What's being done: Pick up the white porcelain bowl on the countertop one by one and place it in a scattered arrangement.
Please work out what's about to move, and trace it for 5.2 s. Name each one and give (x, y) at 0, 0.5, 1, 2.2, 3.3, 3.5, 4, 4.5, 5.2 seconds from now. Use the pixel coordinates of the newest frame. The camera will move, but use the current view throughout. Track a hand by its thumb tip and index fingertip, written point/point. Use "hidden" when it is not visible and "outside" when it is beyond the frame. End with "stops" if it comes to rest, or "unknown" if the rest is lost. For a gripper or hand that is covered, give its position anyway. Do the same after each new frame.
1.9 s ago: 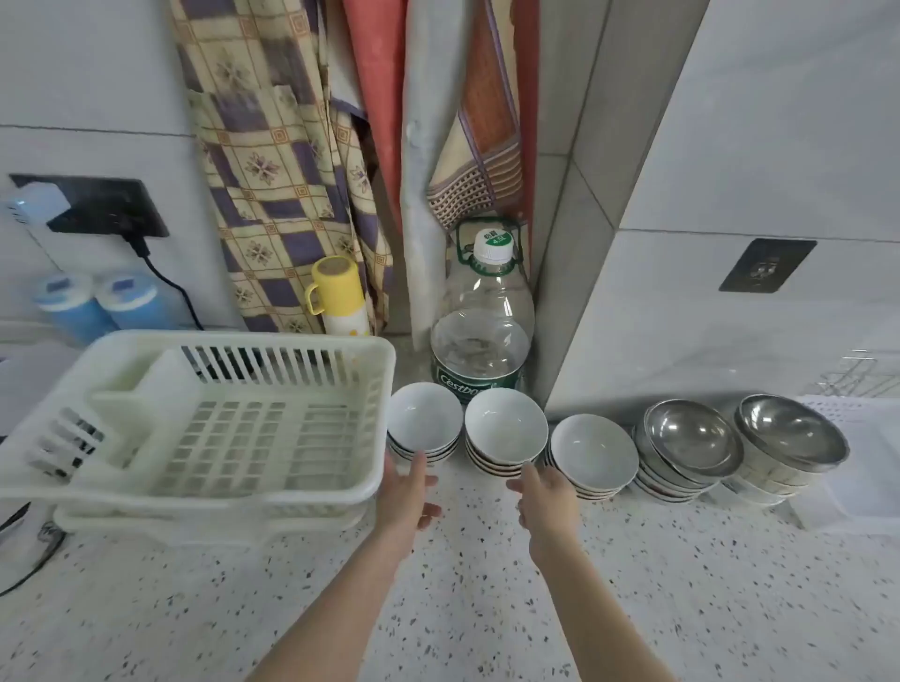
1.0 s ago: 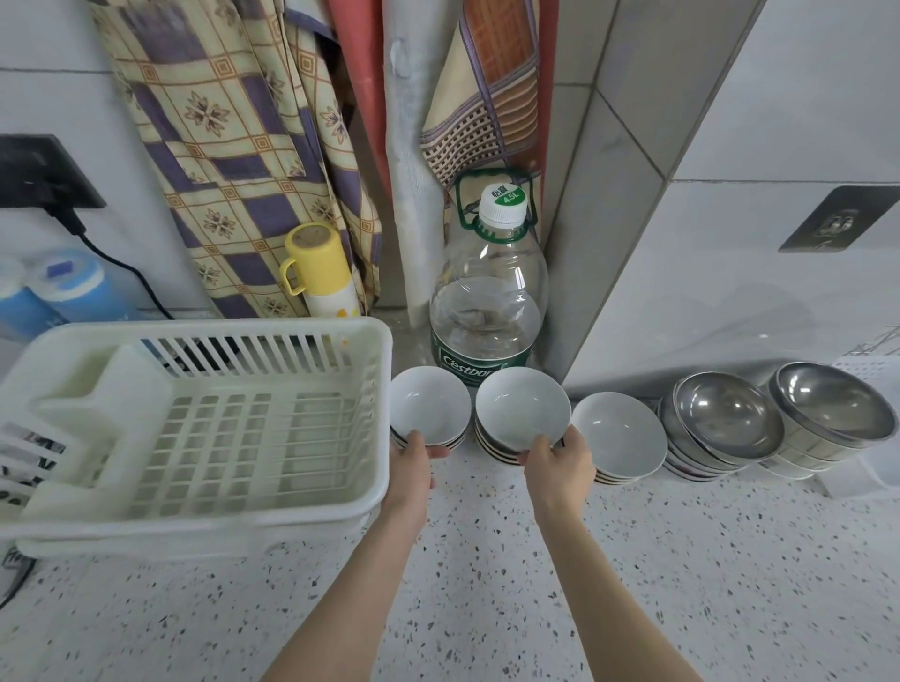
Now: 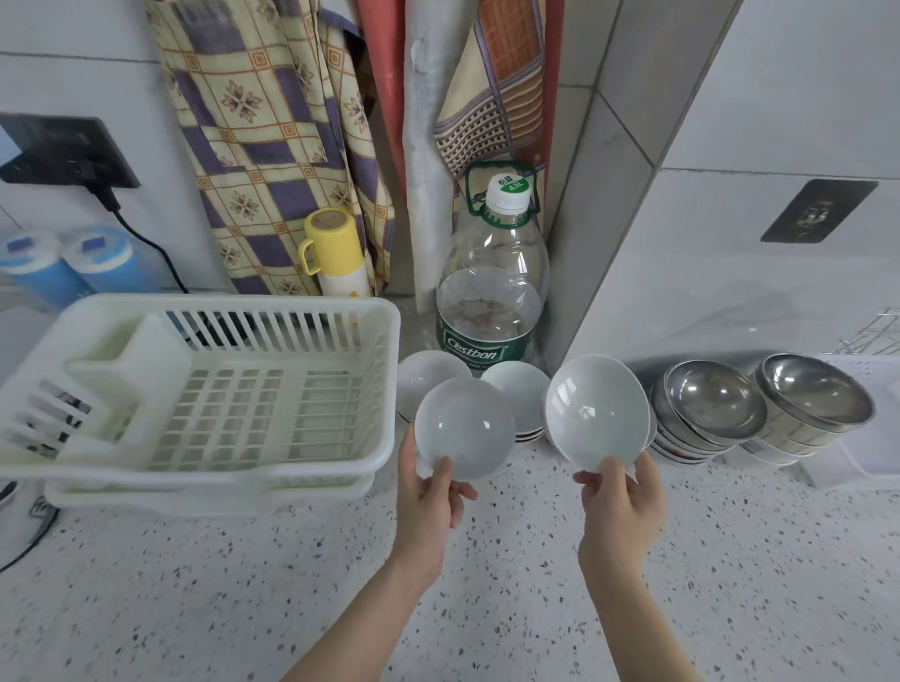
white porcelain bowl: (464, 427) (423, 503) (421, 489) stops
white porcelain bowl: (598, 412) (543, 507) (523, 494) (520, 489) stops
white porcelain bowl: (429, 382) (429, 382) (429, 382) (429, 382) (429, 382) (429, 382) (433, 384) (434, 382) (477, 427)
white porcelain bowl: (517, 395) (517, 395) (517, 395) (517, 395) (517, 395) (517, 395) (515, 392) (518, 389) (608, 435)
left hand: (448, 458)/(424, 412) (408, 546)/(384, 490) (409, 526)/(388, 475) (423, 510)/(393, 482) (439, 420)/(404, 398) (439, 410)/(394, 383) (428, 408)/(408, 382) (431, 406)/(416, 381) (468, 461)/(439, 420)
right hand: (604, 474)/(600, 441) (571, 551)/(576, 511) (549, 532)/(554, 497) (527, 519)/(543, 497) (544, 430)/(531, 442) (527, 422)/(526, 442) (531, 429)/(531, 428) (535, 425)/(548, 397) (609, 484)/(621, 443)

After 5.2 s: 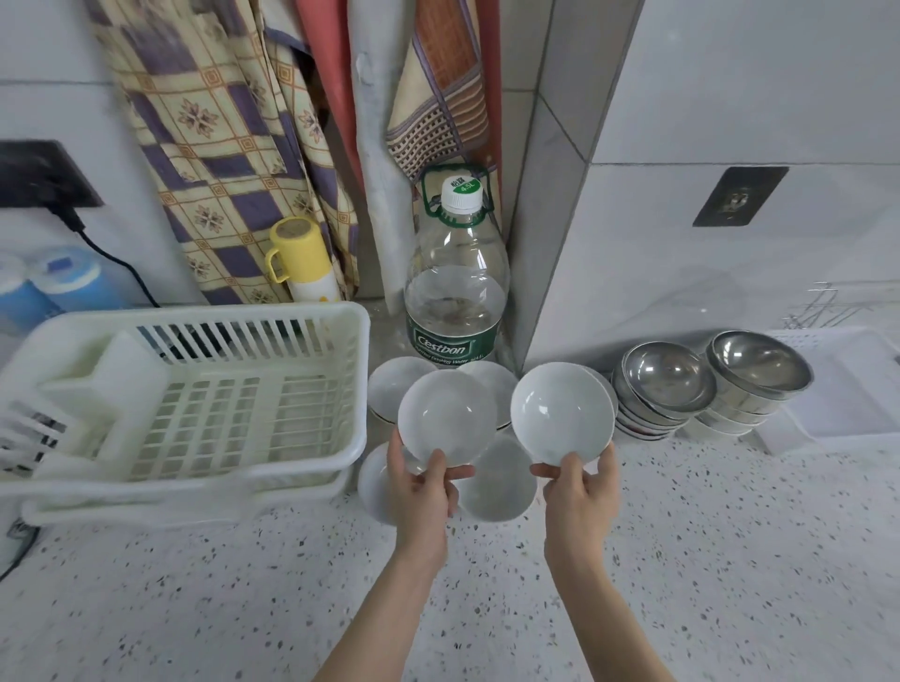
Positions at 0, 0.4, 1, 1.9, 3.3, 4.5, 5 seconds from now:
white porcelain bowl: (447, 418) (442, 529) (268, 599) (180, 561) stops
white porcelain bowl: (562, 413) (576, 484) (461, 557) (291, 554) stops
left hand: (439, 451)/(409, 414) (433, 573)/(400, 530) (266, 651)/(221, 610) (164, 603)/(149, 555) (165, 590)/(148, 561) (425, 447)/(428, 447) (408, 402)/(371, 392)
right hand: (570, 461)/(578, 422) (591, 539)/(588, 496) (490, 598)/(486, 546) (319, 591)/(324, 539) (317, 580)/(338, 532) (523, 438)/(518, 441) (516, 409)/(510, 438)

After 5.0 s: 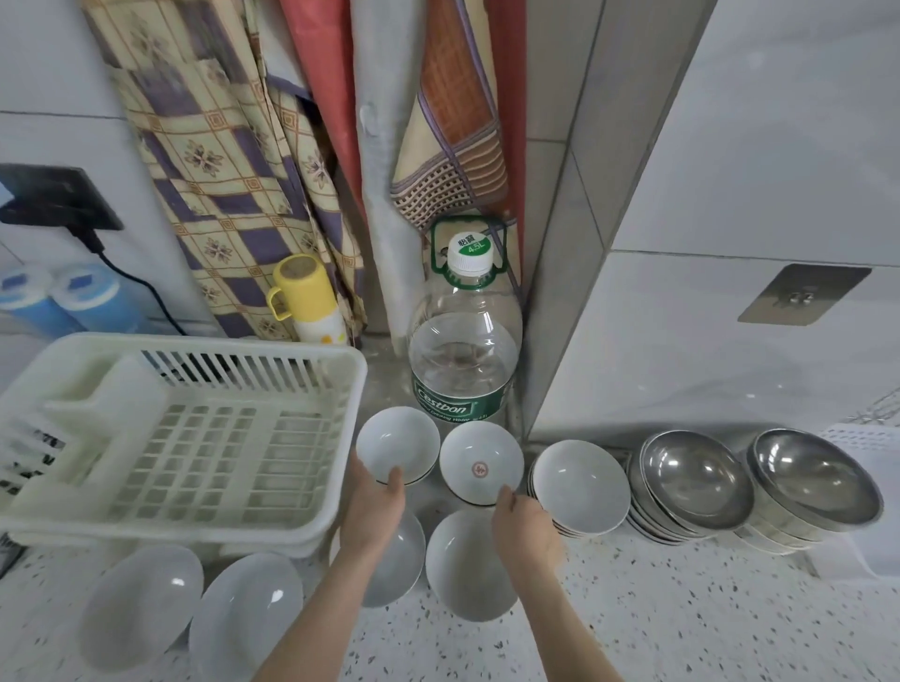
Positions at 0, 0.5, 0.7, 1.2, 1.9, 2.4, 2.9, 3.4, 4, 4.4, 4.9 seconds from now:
white porcelain bowl: (398, 443) (397, 444) (398, 444) (397, 444) (387, 593) outside outside outside stops
white bowl with red emblem: (481, 461) (482, 462) (481, 463) (484, 456) (522, 556) outside outside outside outside stops
left hand: (396, 464)/(361, 444) (387, 468)/(368, 451) (378, 478)/(371, 442) (385, 476)/(365, 442) (353, 625)/(343, 555) outside outside/(302, 654) outside/(311, 651) outside/(313, 658) outside/(318, 660) outside/(311, 656)
right hand: (513, 486)/(504, 515) (508, 488)/(508, 501) (509, 495)/(501, 501) (510, 494)/(495, 496) (557, 614)/(526, 616) outside outside outside outside outside outside

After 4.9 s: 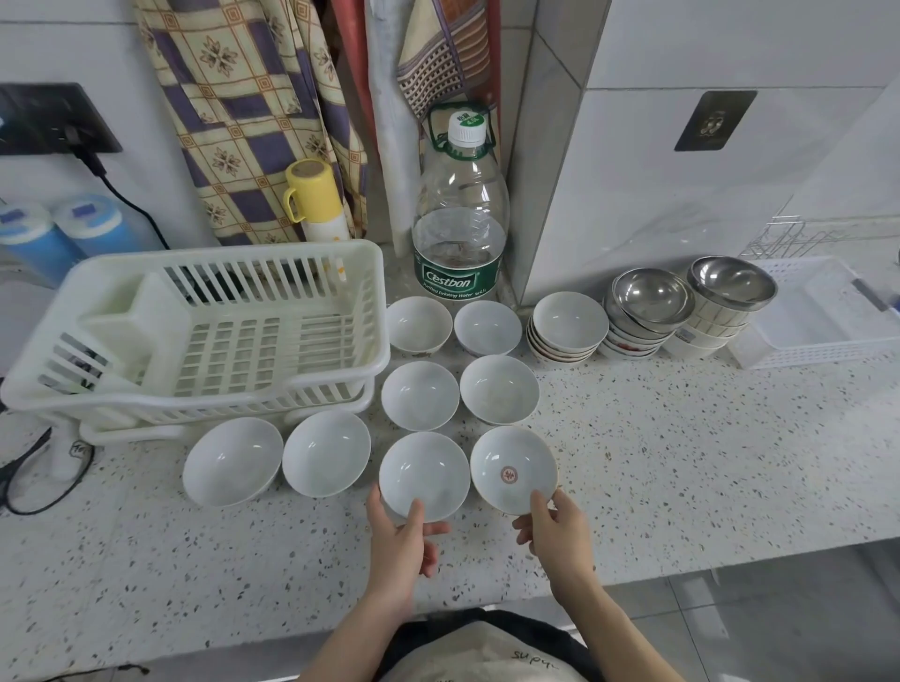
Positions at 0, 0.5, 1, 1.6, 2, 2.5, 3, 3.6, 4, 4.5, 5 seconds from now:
white porcelain bowl: (570, 321) (570, 321) (570, 321) (567, 321) (566, 321) (549, 315) (516, 340) (497, 375) (502, 400) (498, 419) (535, 436)
white porcelain bowl: hidden hidden hidden hidden hidden (578, 325) (570, 325) (599, 357) (594, 413) (586, 400) (584, 396)
left hand: (418, 499)/(387, 471) (399, 502)/(377, 470) (434, 452)/(438, 432) (552, 332)/(522, 312) (543, 342)/(528, 311) (524, 346)/(514, 303) (501, 378)/(486, 336) (484, 413)/(465, 372) (487, 440)/(473, 397) (486, 459)/(461, 414) (508, 468)/(505, 417)
right hand: (536, 496)/(523, 493) (540, 496)/(524, 500) (620, 465)/(610, 459) (628, 374)/(615, 363) (619, 372)/(606, 360) (602, 341)/(591, 350) (596, 347)/(590, 344) (627, 380)/(620, 353) (628, 434)/(618, 412) (616, 419)/(607, 399) (618, 413)/(621, 407)

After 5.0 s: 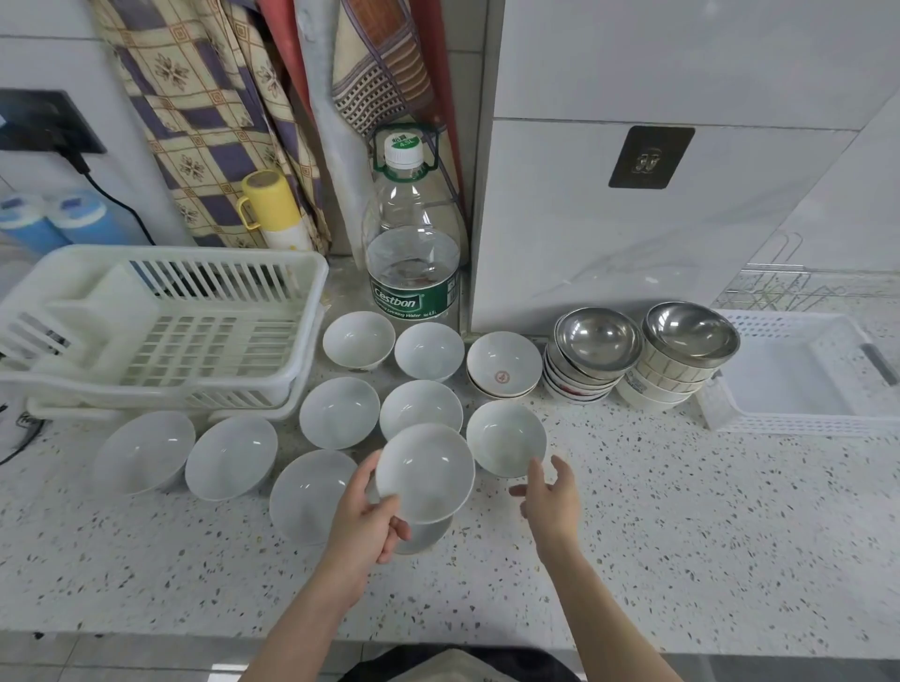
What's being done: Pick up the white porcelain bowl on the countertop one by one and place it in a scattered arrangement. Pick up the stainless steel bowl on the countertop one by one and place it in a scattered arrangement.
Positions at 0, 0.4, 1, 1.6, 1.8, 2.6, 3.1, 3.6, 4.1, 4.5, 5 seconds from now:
white porcelain bowl: (425, 472) (508, 516) (516, 528) (506, 527) stops
white bowl with red emblem: (503, 363) (503, 363) (503, 363) (503, 363) (503, 363) (503, 363) (503, 363) (503, 363) (503, 363) (499, 354) (477, 380)
stainless steel bowl: (598, 340) (598, 340) (598, 340) (598, 340) (598, 340) (598, 340) (598, 340) (598, 340) (597, 338) (605, 326) (630, 411)
left hand: (393, 502)/(397, 447) (465, 526)/(473, 472) (523, 570)/(489, 476) (511, 581)/(492, 488) (505, 576)/(481, 485) (510, 579)/(485, 484) (486, 453)/(471, 437) (482, 366)/(461, 356) (467, 369)/(474, 349) (463, 361)/(470, 335) (450, 413)/(447, 375)
right hand: (537, 460)/(552, 453) (551, 509)/(537, 521) (556, 549)/(542, 523) (542, 543)/(531, 519) (540, 539)/(527, 519) (539, 536)/(530, 520) (575, 467)/(565, 475) (635, 362)/(625, 373) (625, 370)/(614, 381) (633, 359)/(620, 361) (649, 464)/(638, 471)

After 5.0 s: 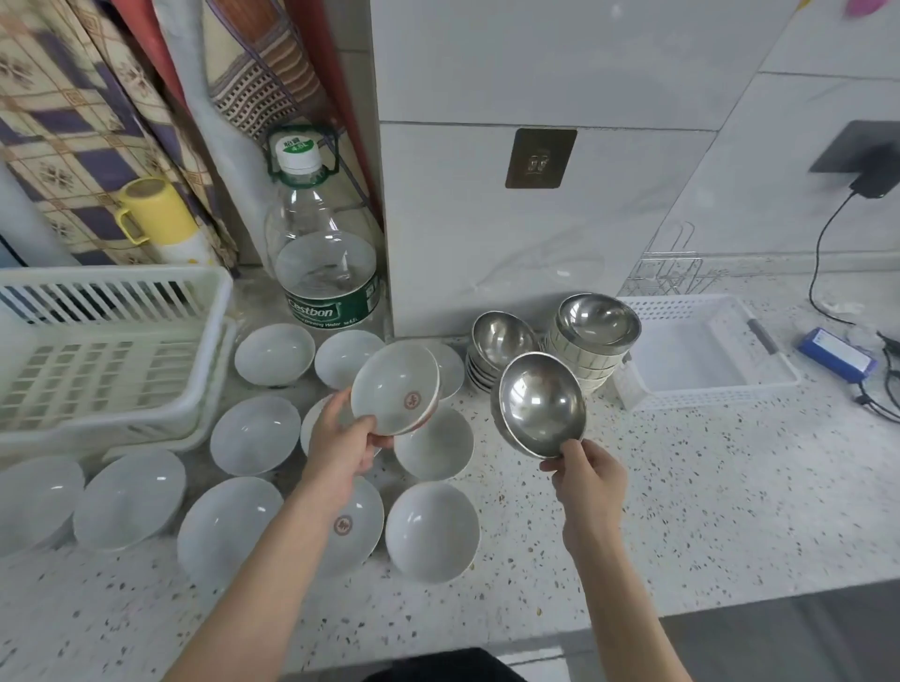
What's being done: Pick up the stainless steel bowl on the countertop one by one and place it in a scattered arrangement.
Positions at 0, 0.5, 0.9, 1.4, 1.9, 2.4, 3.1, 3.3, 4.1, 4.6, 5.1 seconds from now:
white bowl with red emblem: (395, 388) (418, 462) (443, 453) (467, 471) (506, 497) (551, 530) (542, 528) (538, 527) (535, 525) stops
stainless steel bowl: (541, 405) (560, 493) (559, 456) (527, 436) (519, 436) stops
left hand: (370, 424)/(365, 385) (390, 497)/(387, 458) (419, 496)/(413, 453) (442, 512)/(434, 470) (465, 527)/(462, 479) (515, 533)/(506, 490) (561, 578)/(512, 491) (553, 577)/(505, 494) (550, 577)/(483, 481) (440, 492)/(419, 460) (459, 486)/(440, 454)
right hand: (564, 453)/(553, 462) (584, 541)/(569, 549) (585, 489)/(574, 488) (556, 464)/(546, 469) (557, 452)/(545, 451) (585, 533)/(576, 537) (571, 530)/(561, 533) (567, 528)/(556, 530) (559, 516)/(557, 534) (570, 506)/(559, 510) (573, 521)/(561, 517)

